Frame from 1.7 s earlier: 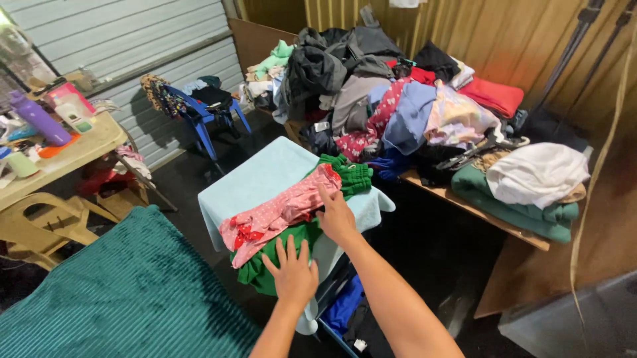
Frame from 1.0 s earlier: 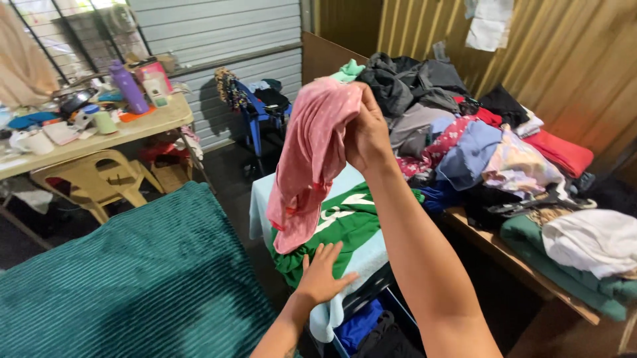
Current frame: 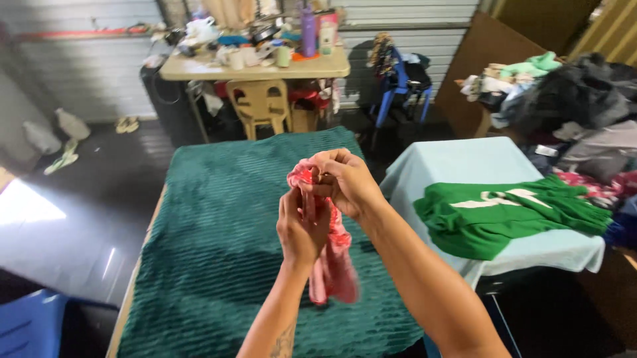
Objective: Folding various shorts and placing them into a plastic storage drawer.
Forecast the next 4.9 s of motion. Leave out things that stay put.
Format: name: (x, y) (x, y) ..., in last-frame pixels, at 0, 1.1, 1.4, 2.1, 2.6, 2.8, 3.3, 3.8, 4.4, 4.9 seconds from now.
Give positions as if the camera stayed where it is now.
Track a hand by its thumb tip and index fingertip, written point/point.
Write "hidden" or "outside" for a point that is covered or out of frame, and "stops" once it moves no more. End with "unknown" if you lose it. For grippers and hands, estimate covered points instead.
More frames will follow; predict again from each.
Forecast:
red polka-dot shorts: (326, 234) (283, 247) (286, 250) (292, 271) (277, 246) (263, 249) (284, 206) (266, 269) (294, 235) (250, 241)
left hand: (328, 205)/(301, 188) (328, 269)/(324, 268) (333, 265)/(338, 254) (262, 230)/(262, 230) (206, 243)/(187, 245) (268, 261)/(275, 264) (213, 273)/(215, 263) (225, 227)/(230, 216) (318, 258)/(316, 259) (133, 215)/(145, 215)
right hand: (319, 161)/(320, 164) (273, 230)/(265, 226) (281, 223)/(265, 223) (283, 217)/(264, 223) (315, 196)/(297, 195) (270, 218)/(257, 223) (367, 154)/(351, 148) (302, 246)/(301, 247) (257, 248)/(250, 234) (329, 180)/(324, 191)

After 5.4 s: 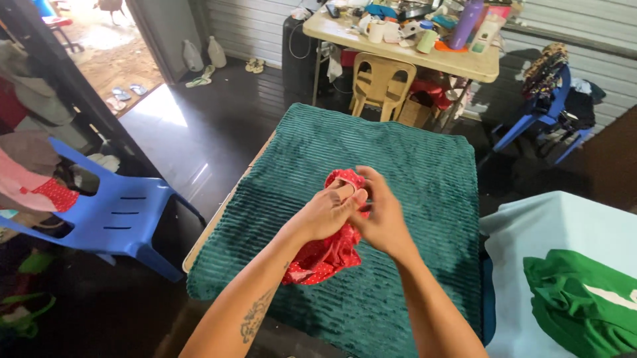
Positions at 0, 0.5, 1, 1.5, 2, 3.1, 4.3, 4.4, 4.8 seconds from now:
red polka-dot shorts: (328, 249) (333, 230) (324, 203) (327, 181) (337, 184) (331, 211) (337, 200) (339, 200) (331, 209)
left hand: (359, 196)/(366, 195) (324, 199)/(329, 192) (268, 154)/(270, 144) (289, 139)/(295, 112) (256, 160)/(273, 152) (339, 150)/(353, 142) (248, 168)/(251, 177) (256, 171)/(249, 180) (259, 178)/(257, 175)
right hand: (354, 207)/(359, 173) (365, 182)/(355, 179) (400, 170)/(396, 167) (371, 180)/(381, 163) (427, 128)/(432, 127) (346, 172)/(355, 170) (430, 168)/(430, 165) (432, 163)/(433, 165) (433, 163)/(434, 163)

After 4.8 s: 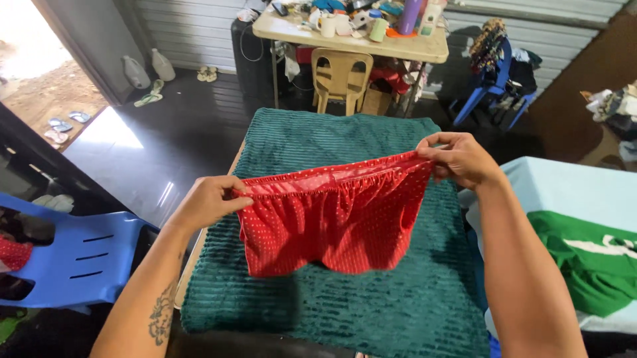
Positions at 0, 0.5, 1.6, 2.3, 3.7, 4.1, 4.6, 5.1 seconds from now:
red polka-dot shorts: (330, 217) (339, 204) (332, 188) (298, 141) (328, 239) (329, 243) (319, 234) (323, 223)
left hand: (249, 200)/(246, 197) (267, 202)/(261, 194) (264, 200)/(253, 201) (274, 187)/(272, 180) (284, 309)/(289, 275) (261, 301)/(269, 292) (258, 297)/(266, 286) (261, 257)/(262, 252)
right hand: (421, 152)/(421, 151) (427, 142)/(424, 138) (403, 125)/(393, 119) (367, 73)/(361, 69) (408, 212)/(407, 215) (401, 211)/(405, 213) (367, 313)/(368, 291) (379, 301)/(378, 299)

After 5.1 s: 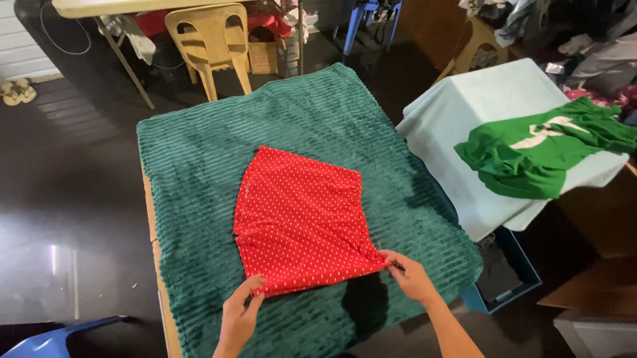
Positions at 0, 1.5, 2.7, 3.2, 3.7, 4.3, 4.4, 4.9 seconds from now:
red polka-dot shorts: (304, 224) (301, 192) (341, 253) (318, 255) stops
left hand: (261, 294)/(259, 288) (266, 197)/(240, 197) (319, 244)/(312, 238) (310, 239)/(306, 228) (306, 237)/(279, 223) (302, 247)/(300, 242) (300, 246)/(299, 242) (300, 253)/(316, 256)
right hand: (388, 266)/(386, 265) (343, 197)/(345, 197) (396, 239)/(401, 231) (326, 268)/(332, 255) (339, 256)/(350, 242) (336, 264)/(333, 262) (339, 263)/(335, 262) (345, 265)/(337, 262)

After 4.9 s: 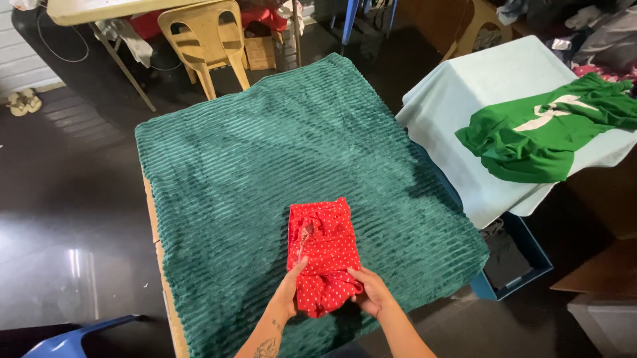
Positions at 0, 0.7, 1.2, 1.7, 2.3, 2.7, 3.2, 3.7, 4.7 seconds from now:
red polka-dot shorts: (323, 257) (330, 251) (349, 281) (414, 308) (501, 312) (532, 285) (533, 254) (523, 244) (505, 257)
left hand: (305, 258)/(321, 260) (321, 267)/(329, 266) (333, 295)/(337, 290) (392, 308)/(395, 304) (495, 322)/(486, 319) (539, 299)/(538, 289) (514, 259)/(506, 255) (504, 253)/(511, 236) (493, 262)/(496, 243)
right hand: (351, 268)/(343, 265) (354, 262)/(333, 259) (356, 258)/(322, 238) (484, 276)/(443, 258) (548, 290)/(534, 280) (551, 271)/(529, 266) (567, 254)/(563, 243) (541, 256)/(547, 250) (508, 265)/(520, 245)

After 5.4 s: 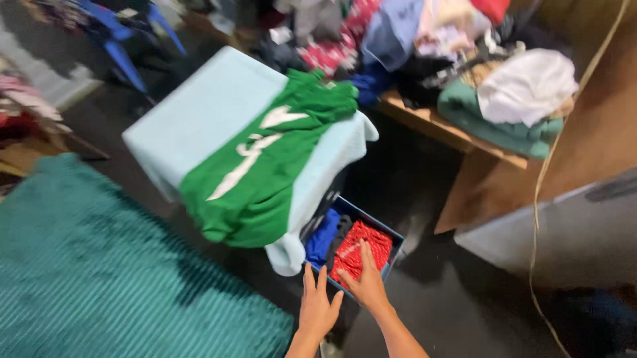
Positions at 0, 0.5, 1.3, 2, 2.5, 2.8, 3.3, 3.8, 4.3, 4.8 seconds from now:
green shorts with white print: (261, 159) (261, 159) (261, 159) (268, 147) (264, 150) (255, 148) (252, 147) (151, 219) (24, 346) (136, 339)
left hand: (341, 294)/(322, 266) (278, 332)/(261, 312) (236, 301)/(194, 285) (277, 252)/(240, 224) (286, 244)/(254, 217) (280, 234)/(249, 209) (277, 213)/(235, 193) (41, 332)/(37, 309) outside outside
right hand: (337, 272)/(362, 237) (295, 290)/(320, 248) (314, 144)/(329, 111) (331, 104)/(354, 85) (318, 74)/(322, 75) (296, 44)/(294, 46) (232, 114)/(238, 108) outside/(65, 331) outside outside

